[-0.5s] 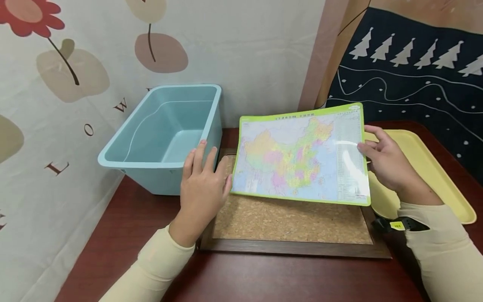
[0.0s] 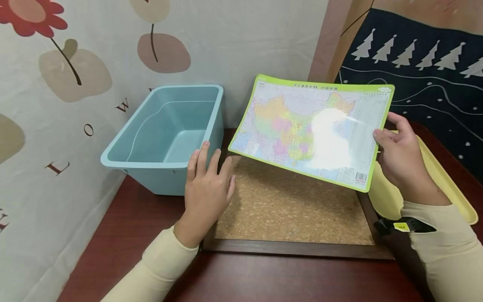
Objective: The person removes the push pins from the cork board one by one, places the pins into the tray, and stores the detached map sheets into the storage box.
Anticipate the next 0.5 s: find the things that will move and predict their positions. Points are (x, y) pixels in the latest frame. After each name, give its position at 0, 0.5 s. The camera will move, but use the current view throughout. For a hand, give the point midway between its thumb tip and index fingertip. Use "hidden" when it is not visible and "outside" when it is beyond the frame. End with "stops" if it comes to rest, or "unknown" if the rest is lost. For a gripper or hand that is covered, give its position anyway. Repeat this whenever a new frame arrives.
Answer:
green-bordered laminated map of China: (314, 131) (311, 107)
right hand: (372, 118) (375, 99)

